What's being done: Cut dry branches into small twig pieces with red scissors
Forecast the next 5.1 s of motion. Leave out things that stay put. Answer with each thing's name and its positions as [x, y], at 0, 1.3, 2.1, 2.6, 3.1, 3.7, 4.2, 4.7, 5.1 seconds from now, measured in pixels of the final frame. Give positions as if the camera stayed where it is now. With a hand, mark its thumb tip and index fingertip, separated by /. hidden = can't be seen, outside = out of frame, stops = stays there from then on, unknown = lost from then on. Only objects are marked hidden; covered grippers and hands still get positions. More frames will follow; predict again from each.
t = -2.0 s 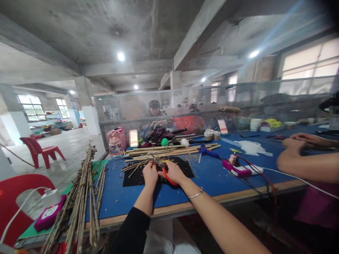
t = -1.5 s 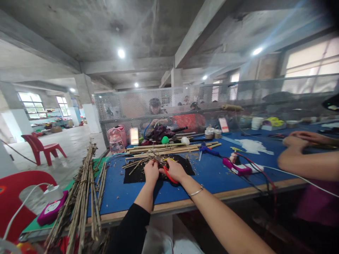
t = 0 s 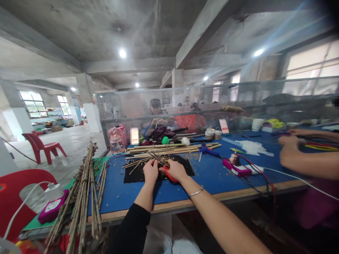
red and yellow handled scissors: [164, 167] [165, 166] [172, 156] [175, 158] [175, 154] [169, 150] [174, 149] [161, 155] [117, 192]
short dry twig: [157, 162] [158, 161] hidden hidden hidden [163, 145] [165, 146] hidden hidden
left hand: [156, 161]/[158, 161] [157, 161]/[158, 161] [162, 179]/[164, 178] [159, 176]/[159, 173] [155, 115]/[154, 116] [166, 143]/[166, 143] [165, 146]/[166, 145] [127, 118]/[127, 117] [120, 110]/[119, 110]
right hand: [161, 169]/[168, 166] [161, 169]/[167, 167] [168, 157]/[173, 159] [170, 159]/[173, 161] [172, 155]/[174, 154] [166, 150]/[167, 150] [170, 149]/[172, 150] [154, 156]/[154, 164] [110, 203]/[110, 208]

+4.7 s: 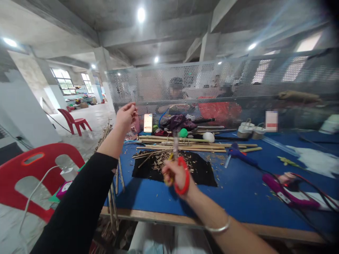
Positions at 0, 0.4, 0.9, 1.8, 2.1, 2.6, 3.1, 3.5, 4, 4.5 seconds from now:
red and yellow handled scissors: [176, 159] [120, 194] [181, 173] [183, 180] [180, 179] [184, 173] [191, 149] [185, 149] [179, 154] [180, 157]
short dry twig: hidden hidden hidden hidden hidden hidden [176, 141] [172, 144] [170, 148] [172, 150]
loose bunch of long dry branches: [116, 187] [116, 187] [116, 187] [109, 184] [106, 188] [100, 185] [106, 173] stops
left hand: [136, 105]/[137, 104] [128, 95]/[128, 94] [132, 134]/[133, 133] [119, 167]/[115, 168] [115, 170]/[113, 171] [111, 167]/[109, 170] [176, 141]/[178, 138] [170, 146]/[169, 144] [171, 148]/[171, 147] [172, 150]/[174, 150]
right hand: [166, 160]/[166, 168] [112, 207]/[112, 211] [166, 178]/[168, 179] [169, 190]/[171, 191] [166, 190]/[168, 190] [177, 179]/[177, 184] [184, 148]/[187, 150] [183, 151]/[187, 149] [176, 159]/[179, 150] [175, 161]/[182, 155]

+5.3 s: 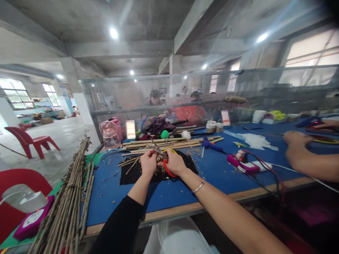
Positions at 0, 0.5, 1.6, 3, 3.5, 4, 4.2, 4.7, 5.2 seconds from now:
red and yellow handled scissors: [164, 158] [164, 159] [166, 156] [166, 156] [166, 156] [165, 155] [165, 156] [167, 152] [172, 147]
short dry twig: [157, 153] [156, 154] [157, 149] [156, 149] [157, 149] [156, 150] [156, 150] [158, 150] [164, 154]
left hand: [157, 152]/[158, 150] [157, 153]/[159, 154] [158, 150]/[160, 151] [155, 151]/[158, 150] [157, 150]/[160, 150] [155, 152]/[159, 149] [155, 152]/[160, 150] [158, 150]/[159, 152] [165, 157]/[166, 158]
right hand: [159, 163]/[166, 156] [160, 164]/[168, 159] [162, 162]/[168, 157] [162, 163]/[165, 157] [162, 161]/[166, 156] [161, 163]/[167, 156] [161, 163]/[167, 157] [163, 155]/[166, 154] [165, 153]/[168, 152]

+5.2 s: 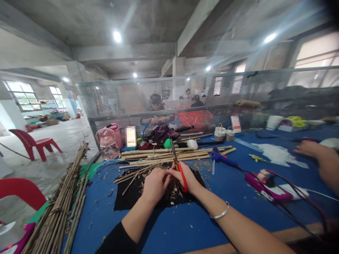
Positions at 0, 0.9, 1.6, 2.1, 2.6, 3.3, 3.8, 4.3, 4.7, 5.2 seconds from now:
red and yellow handled scissors: [177, 164] [175, 169] [171, 171] [170, 173] [170, 174] [170, 173] [172, 173] [169, 172] [171, 173] [176, 169]
short dry twig: [168, 171] [160, 165] [163, 166] [160, 167] [159, 167] [160, 166] [159, 165] [158, 166] [158, 164] hidden
left hand: [169, 176]/[170, 176] [159, 162]/[160, 166] [165, 167]/[165, 165] [160, 166]/[162, 167] [159, 166]/[161, 166] [161, 166]/[163, 166] [160, 166]/[162, 166] [158, 166]/[162, 169] [160, 164]/[162, 168] [151, 165]/[151, 160]
right hand: [169, 171]/[173, 169] [167, 173]/[170, 170] [165, 179]/[168, 170] [165, 184]/[171, 172] [165, 184]/[172, 175] [165, 183]/[170, 172] [166, 181]/[172, 175] [166, 182]/[171, 173] [166, 181]/[171, 177] [170, 175]/[173, 170]

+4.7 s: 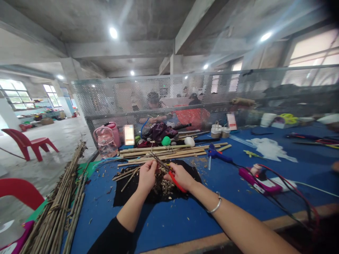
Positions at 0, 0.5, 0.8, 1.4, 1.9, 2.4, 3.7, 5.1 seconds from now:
red and yellow handled scissors: [168, 169] [174, 166] [178, 161] [177, 162] [174, 158] [158, 145] [172, 150] [164, 167]
thin dry stick: hidden hidden hidden [142, 162] [148, 158] [156, 165] [160, 161] [158, 164]
left hand: [158, 161]/[160, 165] [149, 163]/[149, 157] [127, 169]/[127, 166] [138, 163]/[138, 164] [138, 155]/[140, 153] [146, 156]/[145, 148] [156, 161]/[160, 157] [159, 165]/[160, 164]
right hand: [164, 177]/[169, 173] [168, 171]/[171, 166] [171, 164]/[175, 163] [171, 165]/[175, 163] [167, 160]/[172, 161] [153, 155]/[153, 153] [166, 169]/[164, 162] [162, 175]/[166, 174]

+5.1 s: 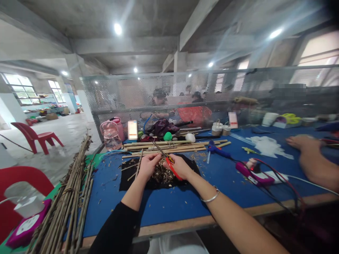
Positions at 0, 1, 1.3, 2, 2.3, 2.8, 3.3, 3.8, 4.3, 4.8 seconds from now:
red and yellow handled scissors: [166, 158] [165, 164] stops
right hand: [164, 164]/[168, 164] [162, 171]/[167, 165] [162, 171]/[168, 167] [163, 171]/[168, 168] [163, 171]/[169, 169] [164, 171]/[169, 168] [164, 170]/[168, 168] [163, 171]/[168, 167] stops

